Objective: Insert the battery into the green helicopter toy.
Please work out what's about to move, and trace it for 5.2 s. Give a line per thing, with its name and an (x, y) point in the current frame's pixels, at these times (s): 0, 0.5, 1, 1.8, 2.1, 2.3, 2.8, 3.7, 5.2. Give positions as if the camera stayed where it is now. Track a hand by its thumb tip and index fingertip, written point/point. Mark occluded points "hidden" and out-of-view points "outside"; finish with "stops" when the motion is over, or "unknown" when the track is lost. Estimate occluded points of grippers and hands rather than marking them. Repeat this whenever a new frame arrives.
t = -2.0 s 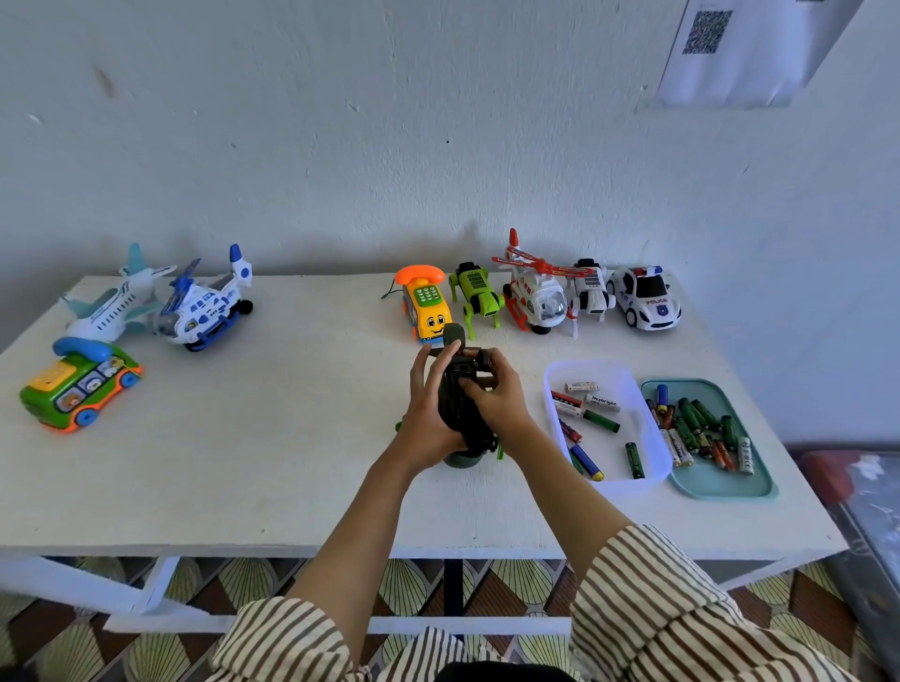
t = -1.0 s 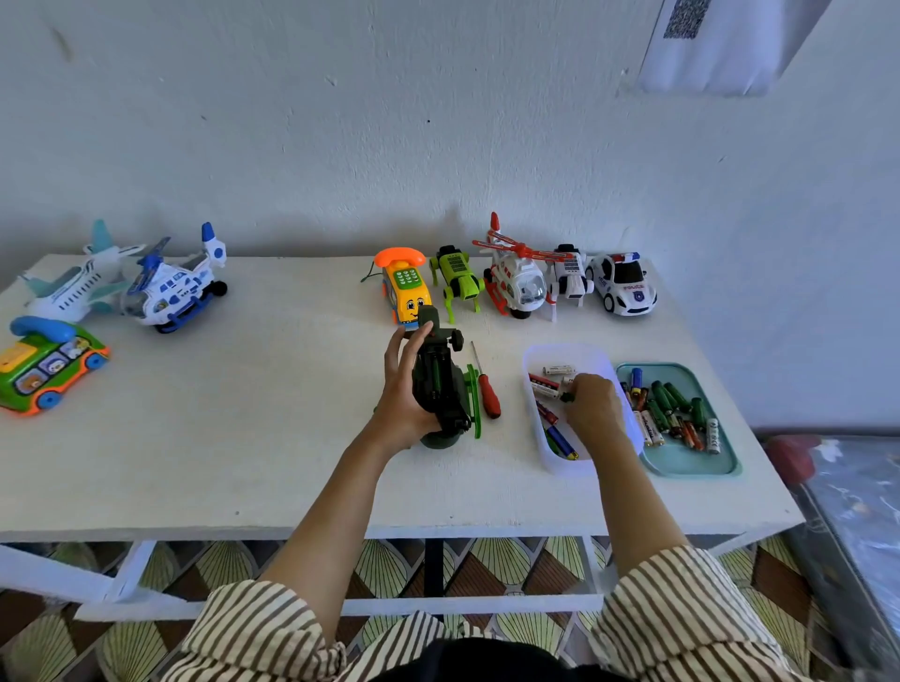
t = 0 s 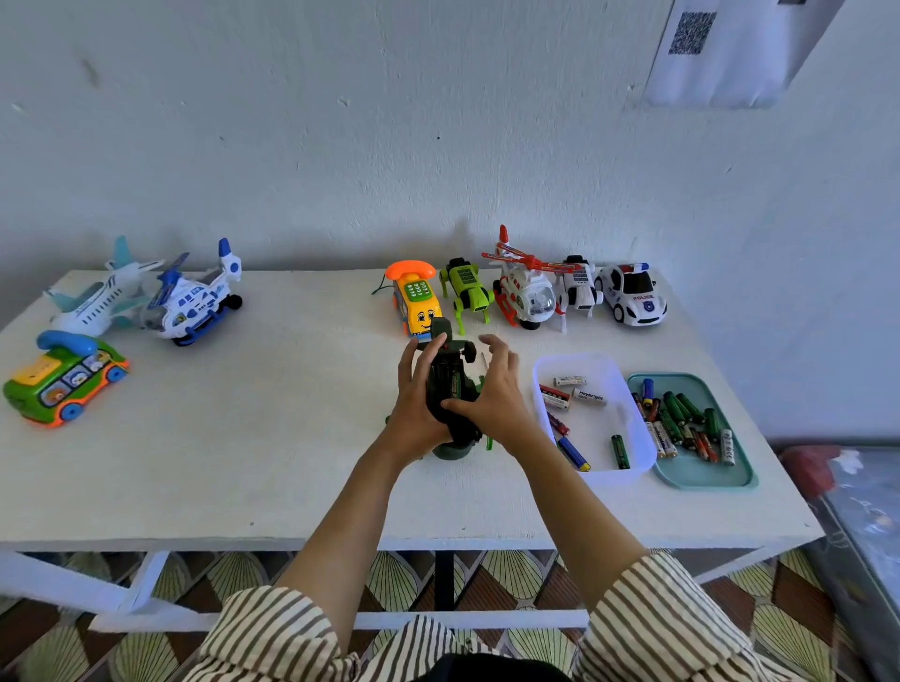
red-handled screwdriver: (499, 404) (499, 404) (499, 404) (499, 404) (499, 404) (499, 404) (499, 404) (499, 404) (486, 334)
green battery: (565, 456) (565, 456) (565, 456) (549, 376) (472, 370) hidden hidden hidden hidden
left hand: (471, 421)/(451, 342) (474, 423)/(448, 339) (479, 428)/(449, 339) (477, 425)/(451, 341) (477, 429)/(451, 337) (471, 421)/(449, 345) (468, 423)/(448, 341) (474, 410)/(445, 333) (460, 383)/(441, 338)
right hand: (445, 404)/(476, 343) (449, 400)/(464, 356) (578, 433)/(580, 431) (554, 378)/(557, 368) (481, 363)/(477, 351) (451, 373)/(454, 364) (441, 369)/(448, 340) (458, 372)/(467, 362) (489, 315)/(497, 307)

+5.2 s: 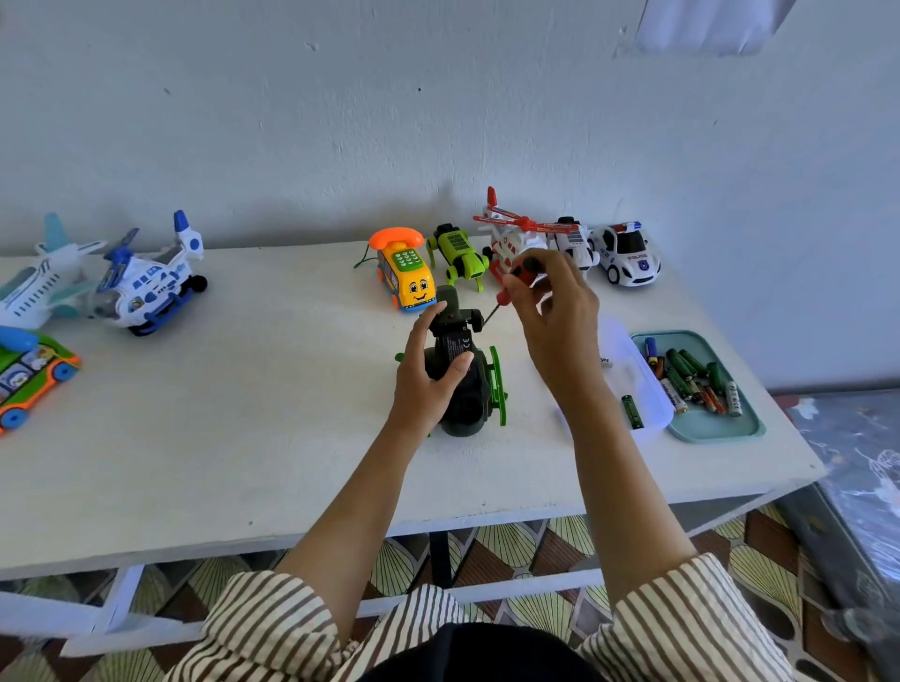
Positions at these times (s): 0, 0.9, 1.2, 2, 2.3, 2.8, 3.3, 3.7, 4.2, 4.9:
red-handled screwdriver: (508, 293) (514, 294) (507, 294) (512, 312) (514, 310) (509, 312) (511, 309) (512, 303) (518, 305) (502, 308)
right hand: (507, 272)/(513, 264) (523, 276)/(522, 268) (495, 288)/(507, 277) (537, 287)/(534, 282) (541, 293)/(533, 294) (522, 293)/(526, 302) (533, 288)/(534, 296) (530, 297)/(514, 300) (529, 296)/(522, 293) (506, 289)/(523, 288)

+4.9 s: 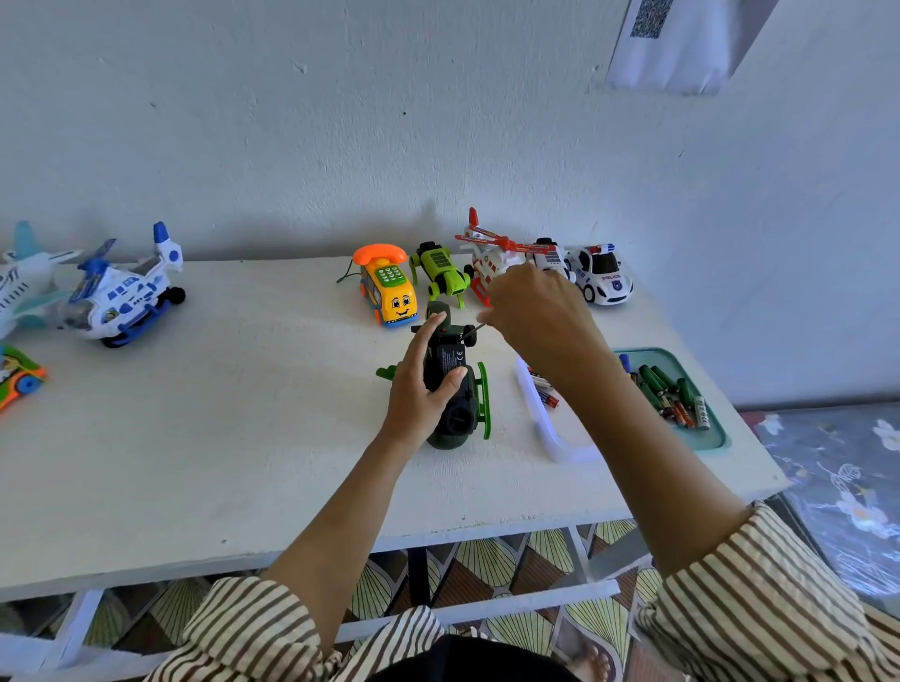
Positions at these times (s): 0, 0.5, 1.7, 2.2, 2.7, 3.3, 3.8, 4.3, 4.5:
red-handled screwdriver: (482, 323) (498, 320) (501, 325) (501, 325) (501, 324) (499, 323) (504, 328) (488, 334) (504, 329)
right hand: (486, 305)/(502, 305) (510, 306)/(508, 308) (513, 318)/(507, 319) (512, 325)/(500, 307) (496, 325)/(501, 303) (501, 310)/(506, 311) (513, 328)/(502, 319) (489, 324)/(508, 321) (503, 332)/(509, 307)

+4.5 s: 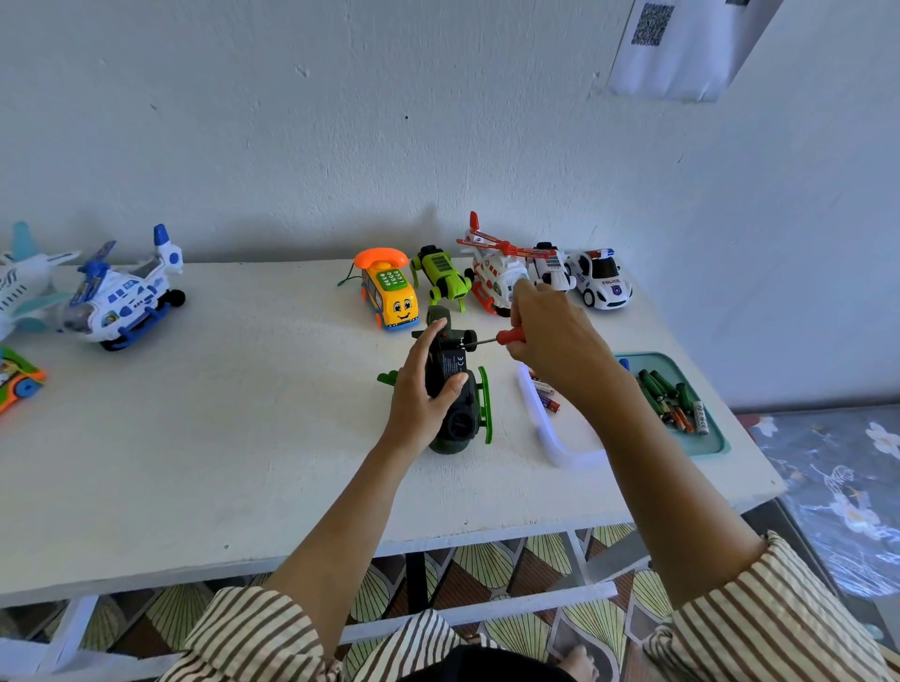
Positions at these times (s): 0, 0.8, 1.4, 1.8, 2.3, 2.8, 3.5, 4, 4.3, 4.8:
dark green toy helicopter: (450, 387) (448, 388) (450, 387) (450, 387) (452, 387) (451, 388) (452, 388) (448, 388) (438, 388) (382, 383)
red-handled screwdriver: (508, 336) (501, 332) (500, 327) (498, 334) (489, 332) (505, 326) (500, 331) (500, 344) (517, 325) (481, 386)
left hand: (462, 370)/(443, 319) (463, 370)/(443, 319) (463, 371)/(445, 319) (463, 371)/(446, 319) (465, 372)/(447, 321) (463, 372)/(445, 320) (465, 372)/(447, 321) (466, 372)/(445, 317) (444, 371)/(416, 322) (365, 358)/(323, 315)
right hand: (507, 339)/(513, 314) (519, 326)/(507, 322) (511, 322)/(505, 319) (491, 307)/(512, 312) (496, 308)/(504, 311) (511, 326)/(511, 320) (507, 328)/(506, 323) (500, 338)/(522, 337) (539, 338)/(518, 315) (492, 415)/(492, 425)

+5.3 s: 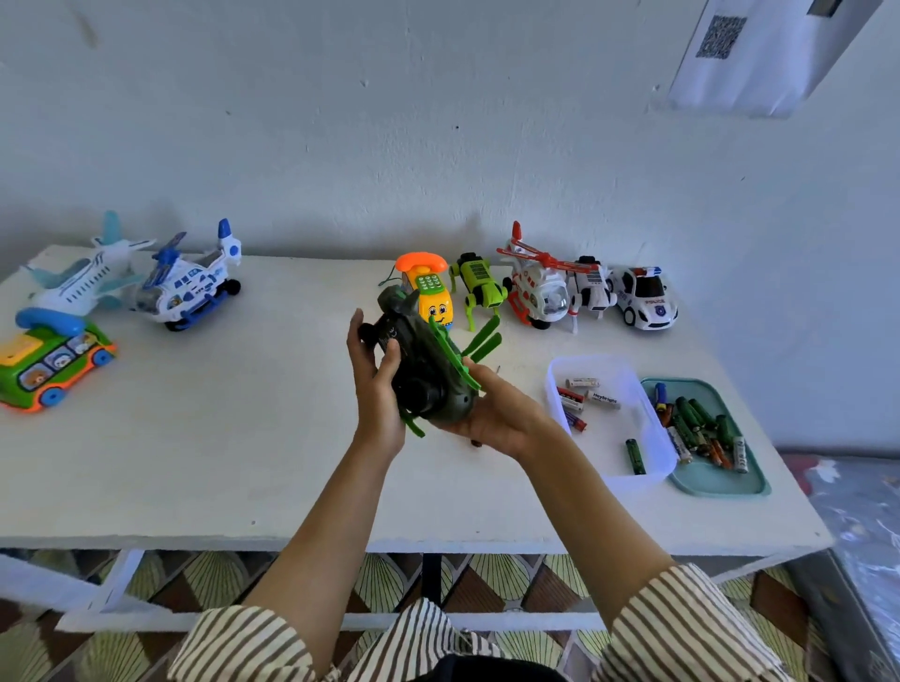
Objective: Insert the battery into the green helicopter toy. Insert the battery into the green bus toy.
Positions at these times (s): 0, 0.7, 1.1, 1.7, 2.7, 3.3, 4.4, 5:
dark green toy helicopter: (425, 366) (403, 327) (397, 319) (405, 324) stops
green and orange toy bus: (53, 363) (53, 363) (53, 363) (3, 341) (224, 338) (397, 408) (415, 422) (384, 408)
green battery cover: hidden hidden hidden hidden hidden (412, 419) (420, 434) (443, 424)
left hand: (396, 337)/(360, 311) (350, 403)/(347, 390) (313, 396)/(312, 372) (49, 368)/outside (245, 294)/(262, 300) (395, 356)/(392, 340) (416, 362)/(415, 352) (371, 350)/(369, 343)
right hand: (453, 362)/(435, 377) (405, 347)/(427, 323) (400, 352)/(405, 348) (221, 398)/(212, 373) (294, 362)/(304, 367) (450, 387)/(444, 396) (428, 403)/(424, 406) (465, 405)/(458, 405)

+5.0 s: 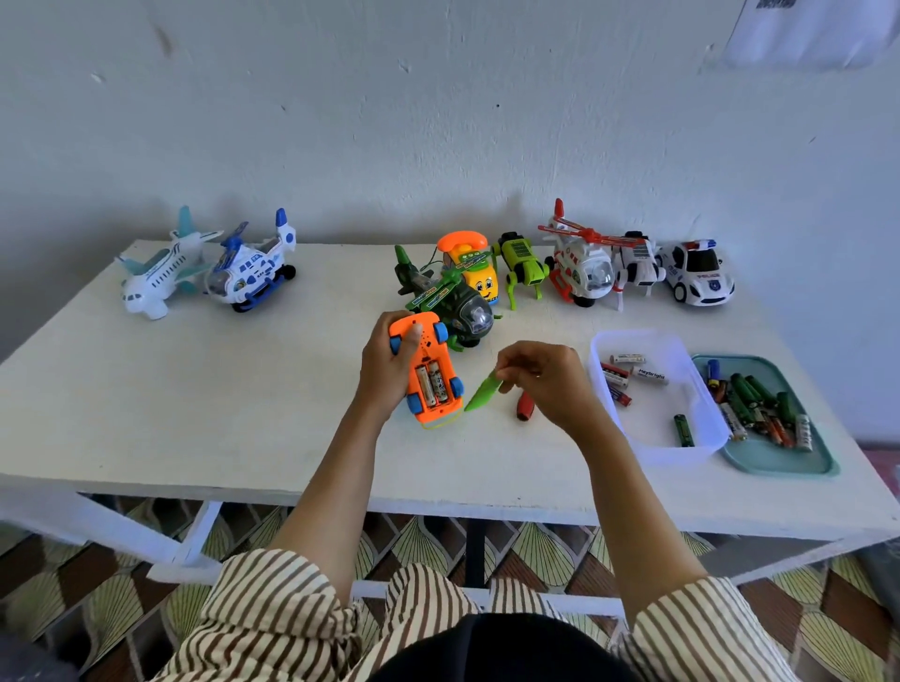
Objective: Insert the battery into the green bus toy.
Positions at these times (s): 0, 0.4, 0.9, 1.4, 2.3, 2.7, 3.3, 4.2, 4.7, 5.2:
green and orange toy bus: (427, 368) (424, 374) (437, 379) (451, 378) (561, 384) (554, 390) (534, 398) (548, 394) (549, 383) (567, 369)
green battery cover: (484, 391) (478, 390) (637, 453) stops
white battery: (437, 382) (436, 389) (448, 391) (464, 385) hidden hidden hidden hidden hidden hidden
white battery: (426, 387) (424, 393) (437, 399) (452, 402) (548, 400) (541, 405) (518, 403) (542, 403) (548, 390) (719, 366)
left hand: (415, 322)/(412, 317) (410, 331)/(411, 328) (425, 328)/(423, 323) (441, 323)/(437, 319) (552, 322)/(548, 325) (546, 324)/(542, 324) (533, 331)/(533, 345) (543, 331)/(541, 353) (533, 323)/(532, 344) (539, 309)/(541, 323)
right hand: (506, 374)/(499, 372) (494, 412)/(492, 408) (445, 390)/(447, 367) (451, 378)/(467, 376) (779, 446)/(764, 444) (696, 398)/(692, 385) (529, 432)/(523, 423) (549, 423)/(535, 406) (561, 403)/(545, 392) (723, 373)/(720, 368)

